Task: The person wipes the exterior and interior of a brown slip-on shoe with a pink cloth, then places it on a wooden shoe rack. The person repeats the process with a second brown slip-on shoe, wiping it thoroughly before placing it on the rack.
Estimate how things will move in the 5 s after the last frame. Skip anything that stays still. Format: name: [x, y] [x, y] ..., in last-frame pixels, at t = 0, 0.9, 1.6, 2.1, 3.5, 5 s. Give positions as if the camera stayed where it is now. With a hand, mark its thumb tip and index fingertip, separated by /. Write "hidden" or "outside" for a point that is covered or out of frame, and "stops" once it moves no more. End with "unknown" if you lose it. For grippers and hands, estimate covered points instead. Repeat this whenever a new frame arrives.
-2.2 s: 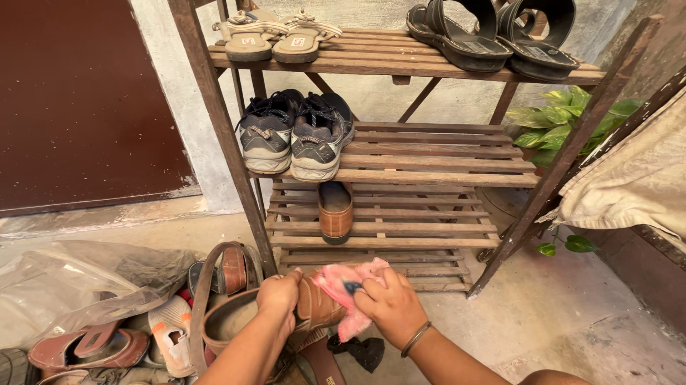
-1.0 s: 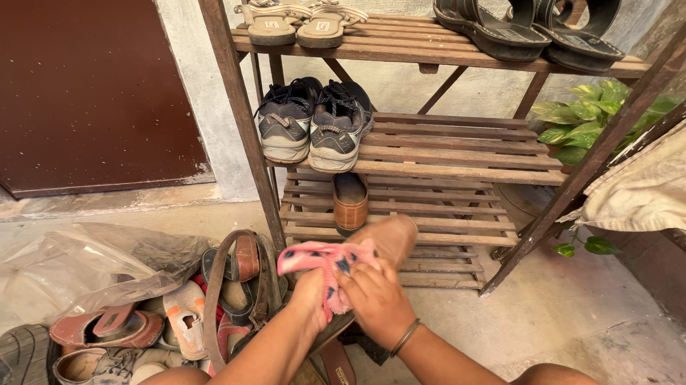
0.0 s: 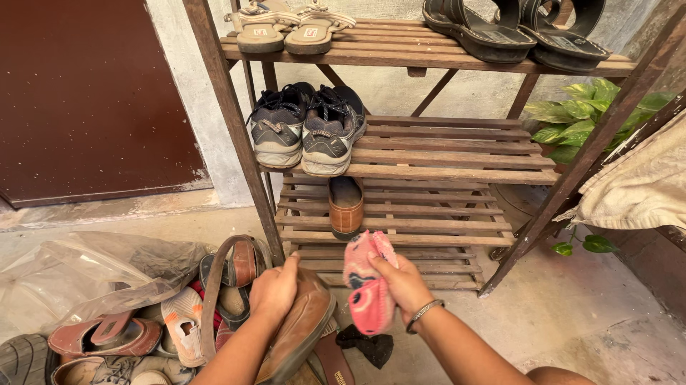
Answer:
brown slip-on shoe: [300, 319] [308, 299] [290, 284] [307, 297] [320, 301] [342, 263]
pink patterned cloth: [368, 281] [320, 293] [303, 301] [325, 270] [361, 272] [402, 241]
left hand: [295, 256]/[294, 279] [314, 257]/[305, 289] [288, 246]/[284, 270] [286, 239]/[290, 265] [299, 263]/[309, 277] [317, 233]/[322, 245]
right hand: [375, 255]/[368, 256] [326, 339]/[316, 324] [329, 336]/[312, 324] [330, 334]/[331, 288] [368, 304]/[373, 275] [412, 225]/[399, 222]

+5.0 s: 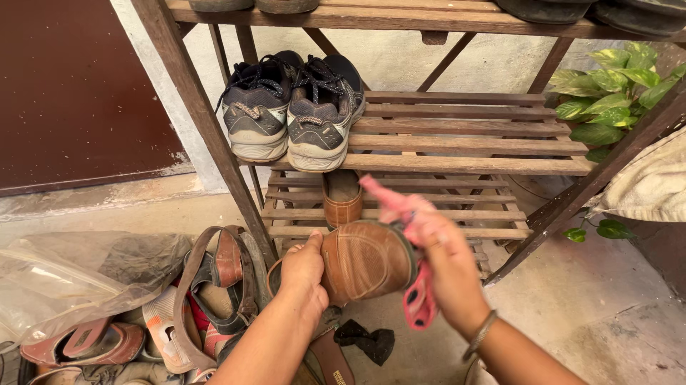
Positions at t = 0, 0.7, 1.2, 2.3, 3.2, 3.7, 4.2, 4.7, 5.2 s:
brown slip-on shoe: [343, 265] [342, 261] [327, 280] [345, 291] [354, 311] [351, 307] [348, 309] [334, 289] [339, 286]
pink patterned cloth: [416, 246] [332, 271] [387, 237] [411, 234] [387, 266] [377, 262] [371, 268] [385, 271] [377, 299]
left hand: [313, 231]/[320, 245] [325, 255]/[337, 252] [323, 258]/[333, 253] [348, 268]/[356, 268] [374, 285]/[368, 287] [362, 281]/[356, 282] [356, 279]/[352, 282] [342, 264]/[339, 267] [339, 262]/[349, 261]
right hand: [429, 227]/[412, 222] [376, 290]/[353, 252] [409, 255]/[399, 246] [411, 253]/[388, 222] [382, 276]/[383, 231] [376, 278]/[373, 238] [372, 290]/[366, 248] [375, 266]/[389, 228] [373, 297]/[377, 265]

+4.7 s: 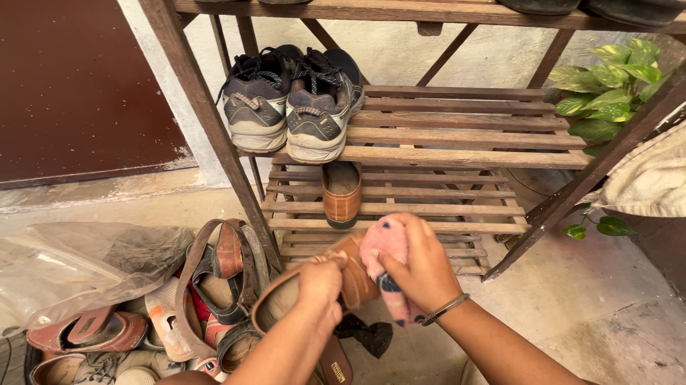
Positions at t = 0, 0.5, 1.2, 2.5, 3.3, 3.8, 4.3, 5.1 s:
brown slip-on shoe: [338, 280] [342, 277] [350, 291] [356, 286] [341, 266] [351, 250] [351, 258] [364, 290]
pink patterned cloth: [388, 262] [380, 289] [381, 260] [383, 271] [373, 271] [395, 279] [391, 270] [386, 263]
left hand: [345, 256]/[343, 258] [343, 254]/[353, 253] [361, 262]/[368, 260] [359, 261]/[360, 263] [335, 245]/[342, 244] [330, 237]/[339, 240] [341, 246]/[346, 251] [365, 261]/[364, 267]
right hand: [378, 257]/[393, 220] [376, 288]/[381, 256] [384, 269]/[384, 236] [378, 281]/[381, 248] [373, 280]/[373, 254] [385, 283]/[390, 253] [381, 274]/[390, 244] [377, 270]/[387, 239]

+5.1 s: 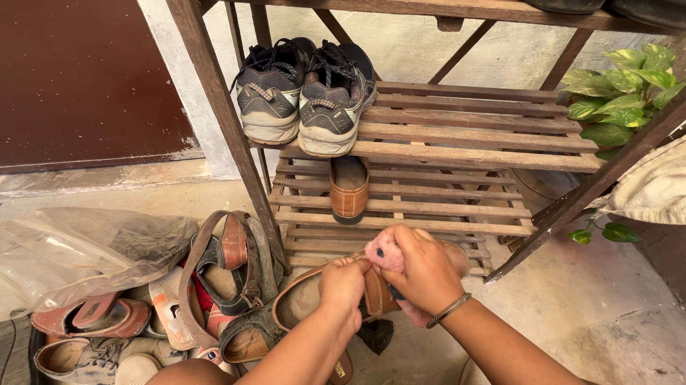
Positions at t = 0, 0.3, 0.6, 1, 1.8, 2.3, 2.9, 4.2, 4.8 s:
brown slip-on shoe: [364, 286] [346, 259] [353, 242] [347, 248] [360, 270] [356, 268] [360, 287] [342, 266] [358, 240]
pink patterned cloth: [388, 260] [382, 273] [391, 278] [441, 269] [404, 259] [411, 269] [407, 273] [438, 248] [402, 264]
left hand: [367, 257]/[365, 263] [342, 240]/[345, 247] [330, 233]/[335, 241] [331, 239]/[338, 242] [361, 259]/[359, 265] [359, 255]/[350, 271] [382, 273]/[370, 282] [341, 241]/[337, 245] [339, 233]/[342, 237]
right hand: [379, 267]/[389, 236] [376, 283]/[384, 254] [388, 290]/[392, 259] [428, 240]/[456, 215] [403, 265]/[403, 241] [404, 264]/[405, 244] [407, 268]/[399, 252] [442, 257]/[429, 232] [415, 268]/[403, 236]

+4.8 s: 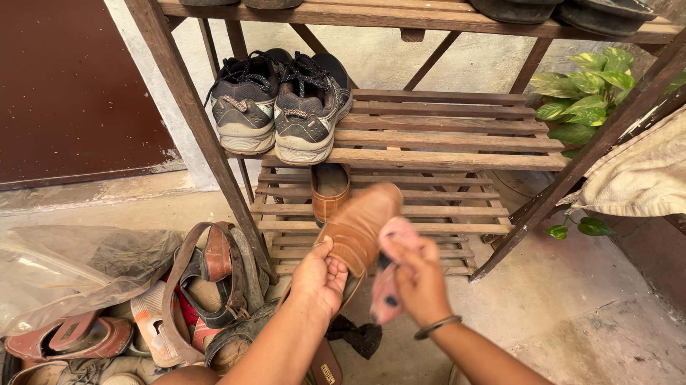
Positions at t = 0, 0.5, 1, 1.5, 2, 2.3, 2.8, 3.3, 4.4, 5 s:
brown slip-on shoe: [346, 246] [354, 235] [366, 233] [336, 251] [332, 261] [349, 273] [347, 271] [347, 274] [354, 280] [342, 260]
pink patterned cloth: [390, 267] [370, 306] [401, 268] [371, 268] [364, 299] [364, 269] [354, 279] [356, 264] [399, 248] [381, 328]
left hand: [326, 239]/[330, 243] [332, 228]/[334, 236] [390, 260]/[371, 277] [342, 226]/[365, 238] [307, 233]/[343, 241] [324, 234]/[362, 245] [318, 229]/[366, 246] [319, 229]/[357, 246] [342, 228]/[372, 251] [317, 217]/[343, 227]
right hand: [403, 271]/[389, 240] [356, 288]/[380, 261] [393, 255]/[405, 246] [355, 276]/[368, 260] [354, 351]/[355, 340] [358, 295]/[364, 278] [362, 312]/[357, 284] [374, 287]/[363, 257] [400, 236]/[405, 206] [400, 344]/[377, 321]

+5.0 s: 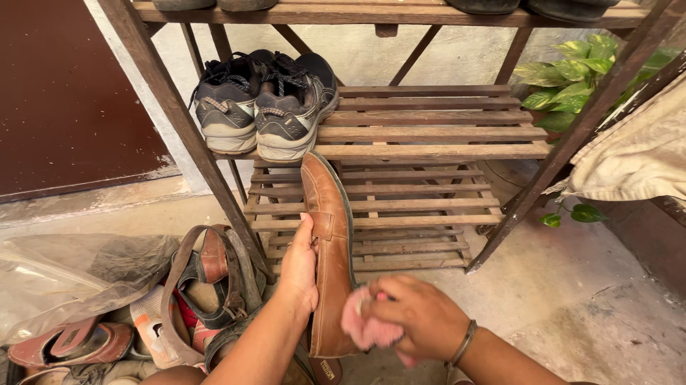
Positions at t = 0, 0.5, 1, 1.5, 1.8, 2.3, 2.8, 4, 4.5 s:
brown slip-on shoe: [331, 257] [343, 255] [360, 255] [359, 244] [369, 269] [363, 271] [358, 272] [330, 233] [354, 241]
pink patterned cloth: [370, 321] [397, 324] [438, 330] [421, 305] [415, 281] [378, 240] [380, 255] [361, 266] [388, 281]
left hand: [304, 215]/[332, 224] [311, 213]/[342, 219] [308, 218]/[345, 216] [363, 247]/[379, 260] [340, 248]/[365, 264] [334, 249]/[357, 260] [329, 250]/[350, 262] [296, 227]/[326, 221] [320, 218]/[350, 222]
right hand: [390, 336]/[366, 314] [410, 330]/[398, 311] [432, 278]/[409, 265] [418, 249]/[416, 252] [426, 240]/[421, 234] [377, 263]/[379, 250] [381, 263]/[383, 249] [385, 260]/[397, 242] [404, 255]/[403, 249]

